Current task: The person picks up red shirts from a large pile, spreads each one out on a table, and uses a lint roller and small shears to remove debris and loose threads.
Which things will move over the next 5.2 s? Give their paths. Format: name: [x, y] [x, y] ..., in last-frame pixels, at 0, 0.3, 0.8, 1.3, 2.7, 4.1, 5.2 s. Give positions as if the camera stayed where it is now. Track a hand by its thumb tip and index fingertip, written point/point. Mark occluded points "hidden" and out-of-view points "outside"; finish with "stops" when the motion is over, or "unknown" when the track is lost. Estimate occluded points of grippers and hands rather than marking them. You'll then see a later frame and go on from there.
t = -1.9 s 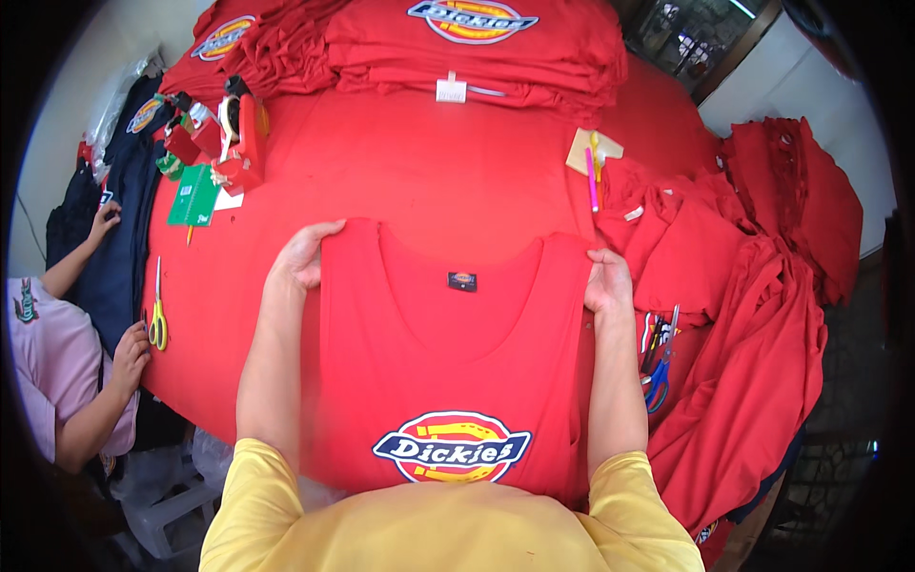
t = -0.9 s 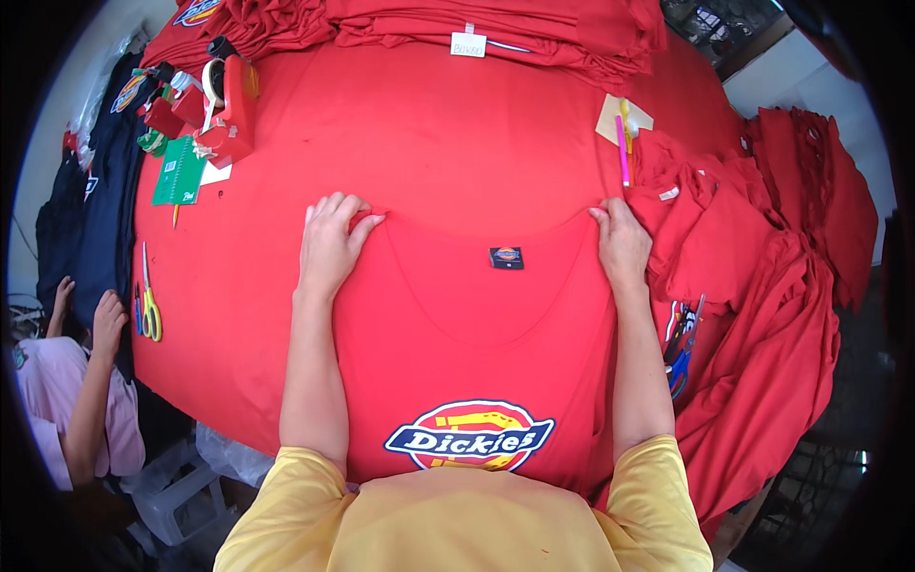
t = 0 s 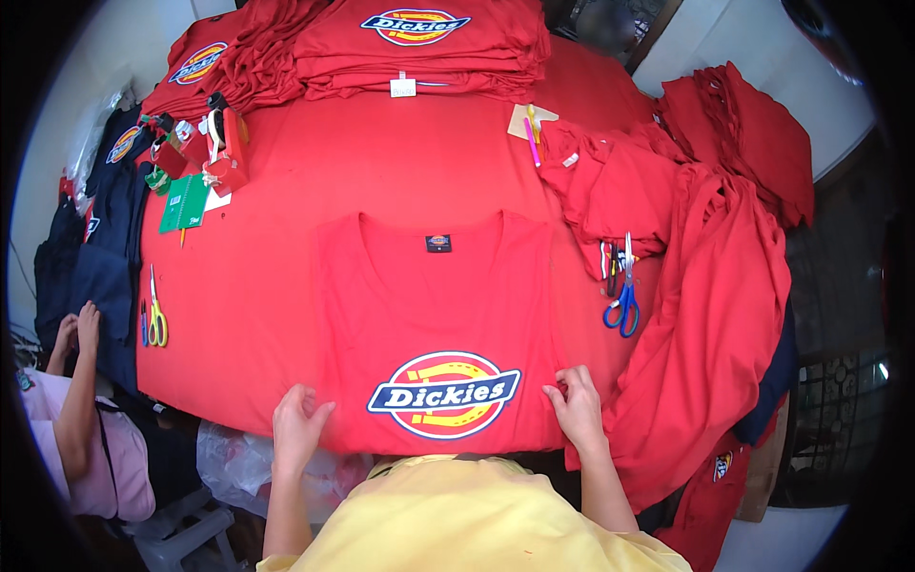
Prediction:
red Dickies tank top: [440, 357] [439, 356] [440, 354] [441, 345] [428, 339] [427, 341] [449, 340]
black thread snips: [612, 269] [612, 269] [612, 269] [612, 269] [541, 326] [529, 323] [605, 300]
left hand: [329, 408]/[312, 400] [315, 393]/[311, 383] [359, 321]/[340, 292] [485, 258]/[490, 230] [511, 280]/[509, 259] [516, 282]/[509, 266] [520, 219]/[481, 175]
right hand: [549, 387]/[559, 379] [575, 368]/[582, 368] [509, 270]/[518, 245] [535, 228]/[537, 216] [550, 314]/[536, 300] [533, 309]/[534, 306] [593, 309]/[609, 295]

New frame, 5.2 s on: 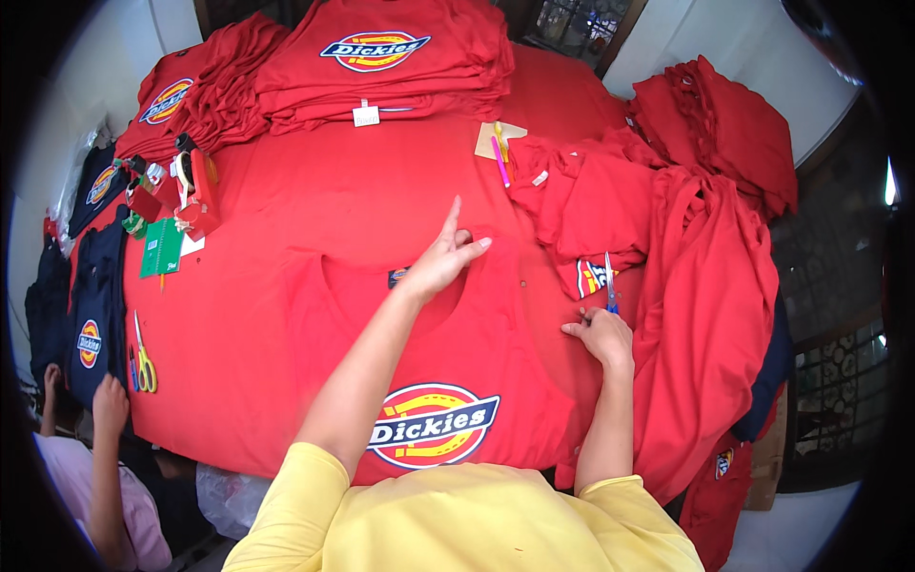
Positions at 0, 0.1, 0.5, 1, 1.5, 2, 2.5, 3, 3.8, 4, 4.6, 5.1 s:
black thread snips: [586, 317] [593, 296] [570, 277] [556, 276] [569, 285] [574, 291] [571, 280] stops
red squeeze bottle with white nozzle: [143, 202] [143, 202] [143, 202] [143, 202] [139, 201] [135, 200] [225, 261] [537, 385] [542, 375] [550, 372] [517, 374] [516, 373]
left hand: [490, 246]/[449, 202] [483, 258]/[455, 204] [409, 258]/[408, 236] [141, 205]/[121, 201] [174, 186]/[155, 185] [136, 211]/[124, 190] [196, 285]/[188, 269] [454, 333]/[436, 311] [438, 308]/[426, 308] [458, 308]/[435, 302] [482, 311]/[474, 296] [477, 312]/[457, 295]
right hand: [575, 327]/[590, 311] [584, 303]/[599, 281] [571, 283]/[570, 267] [554, 283]/[558, 266] [564, 287]/[574, 274] [567, 293]/[575, 278] [485, 349]/[488, 317] [552, 384]/[544, 358] [557, 376]/[556, 354] [572, 369]/[563, 349] [517, 371]/[518, 346] [516, 360]/[521, 344]

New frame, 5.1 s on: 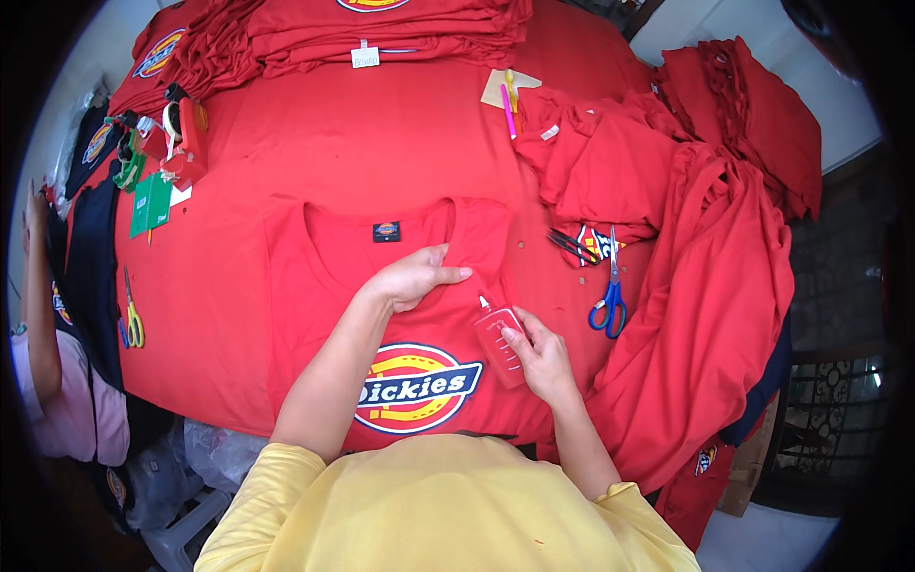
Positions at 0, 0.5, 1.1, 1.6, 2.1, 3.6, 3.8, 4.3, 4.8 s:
red Dickies tank top: [412, 343] [415, 340] [421, 345] [431, 369] [433, 370] [432, 351] [413, 350] [414, 358] [423, 344]
red squeeze bottle with white nozzle: [503, 343] [559, 251] [552, 223] stops
left hand: [469, 272]/[451, 250] [475, 268]/[460, 266] [478, 279]/[472, 288] [448, 271]/[465, 285] [450, 286]/[462, 294] [429, 278]/[450, 275] [418, 270]/[445, 270] [429, 278]/[446, 272] [374, 267]/[346, 258]
right hand: [505, 329]/[514, 310] [559, 258]/[578, 249] [504, 272]/[486, 276] [403, 301]/[434, 303] [415, 300]/[444, 305] [466, 246]/[466, 243] [425, 288]/[443, 273] [424, 294]/[443, 296] [478, 230]/[469, 225]

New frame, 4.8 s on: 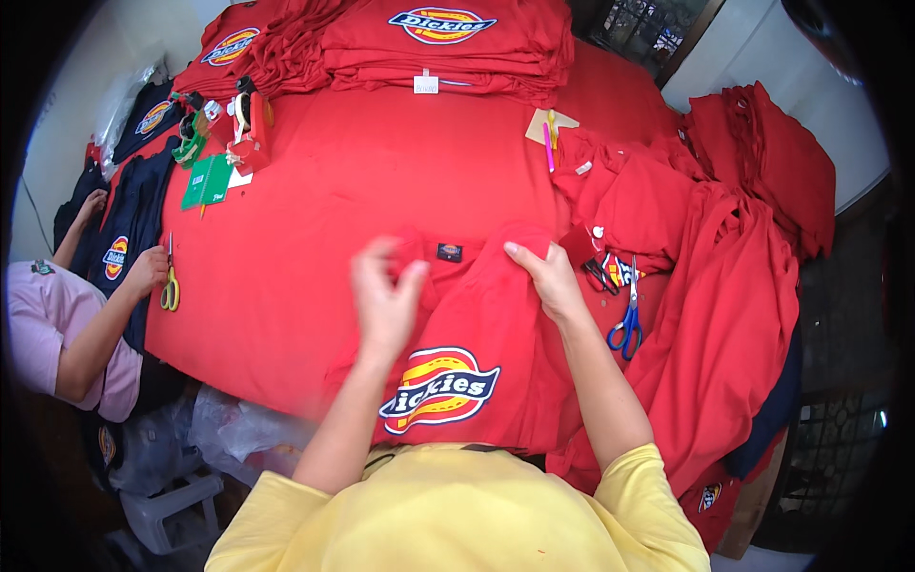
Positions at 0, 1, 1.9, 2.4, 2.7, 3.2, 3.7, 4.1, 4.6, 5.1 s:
red Dickies tank top: [450, 347] [418, 312] stops
yellow toothbrush: [552, 132] [552, 132] [484, 216] [513, 260] [513, 260] [510, 259] [517, 260] [498, 277] [501, 279] [529, 178]
left hand: [417, 267]/[392, 257] [384, 235]/[374, 200] [488, 283]/[491, 233] [486, 299]/[491, 224] [486, 301]/[493, 224] [486, 303]/[491, 225] [489, 301]/[491, 223] [487, 298]/[489, 221] [486, 299]/[487, 221] [499, 305]/[500, 258]
right hand: [511, 245]/[503, 241] [461, 209]/[473, 191] [495, 217]/[495, 232] [526, 262]/[537, 269] [526, 261]/[538, 269] [522, 270]/[535, 274] [525, 272]/[537, 279] [516, 272]/[528, 278] [515, 284]/[526, 291] [533, 203]/[536, 184]

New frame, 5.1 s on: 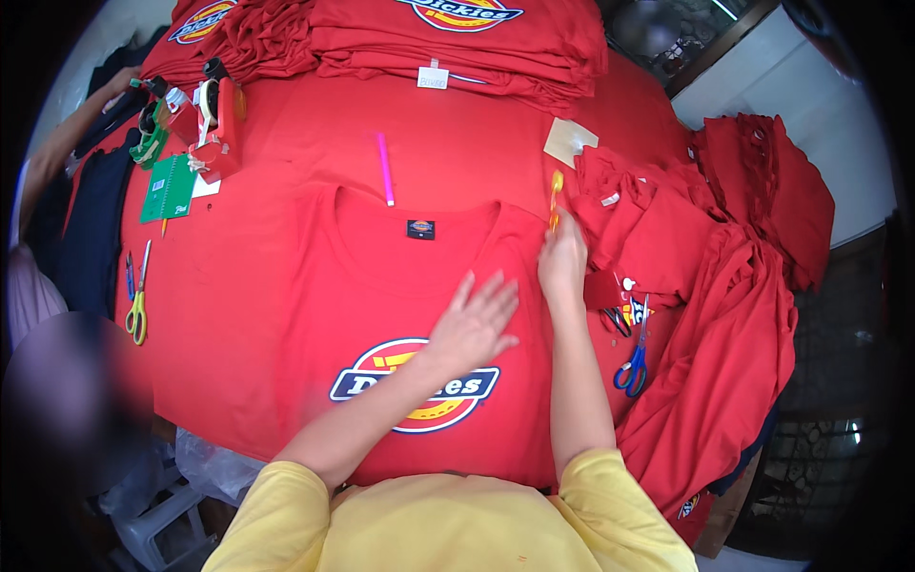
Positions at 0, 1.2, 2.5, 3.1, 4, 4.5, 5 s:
yellow toothbrush: [555, 207] [562, 172] stops
pink pen: [386, 169] [584, 165] [569, 182] stops
left hand: [510, 344]/[515, 295] [352, 286]/[356, 269] [342, 187]/[322, 181] [297, 437]/[284, 438] [314, 381]/[319, 381] [293, 389]/[288, 378] [365, 272]/[357, 247]
right hand: [553, 233]/[558, 212] [566, 178]/[584, 173] [493, 188]/[513, 191] [302, 212]/[298, 202] [407, 406]/[399, 394] [452, 391]/[452, 376] [561, 398]/[583, 381]

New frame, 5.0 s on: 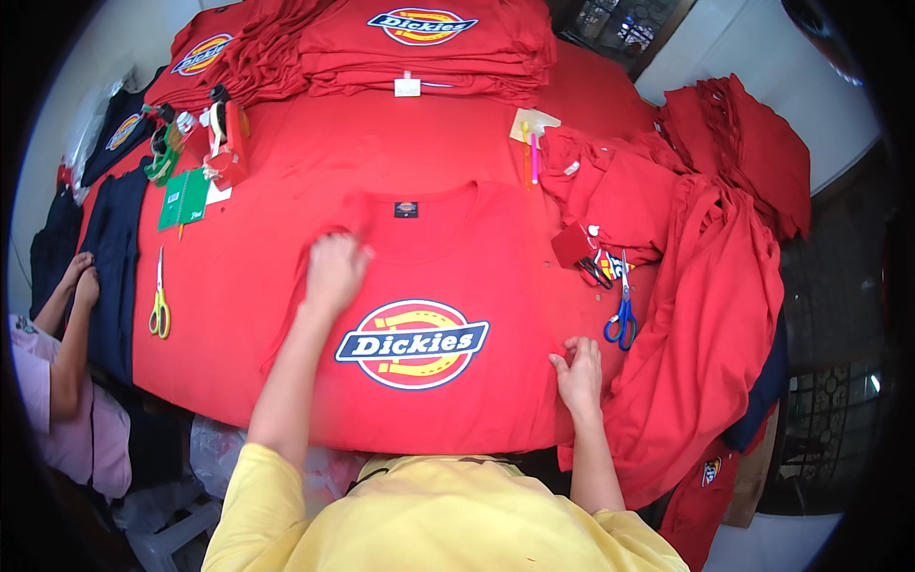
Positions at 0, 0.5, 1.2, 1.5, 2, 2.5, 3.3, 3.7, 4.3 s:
red Dickies tank top: [417, 317] [420, 316] [420, 316] [423, 318] [396, 326] [390, 329] [393, 289] [410, 270] [404, 292]
left hand: [363, 255]/[354, 234] [437, 256]/[440, 225] [491, 245]/[506, 224] [491, 190]/[499, 182] [403, 295]/[407, 284] [469, 394]/[464, 373] [171, 177]/[180, 162] [315, 432]/[285, 390] [267, 418]/[258, 398]
right hand: [556, 357]/[575, 339] [471, 252]/[501, 207] [494, 346]/[519, 306] [556, 367]/[569, 356] [506, 387]/[496, 373] [485, 388]/[484, 369] [585, 139]/[592, 122] [564, 392]/[558, 364] [581, 381]/[577, 370]

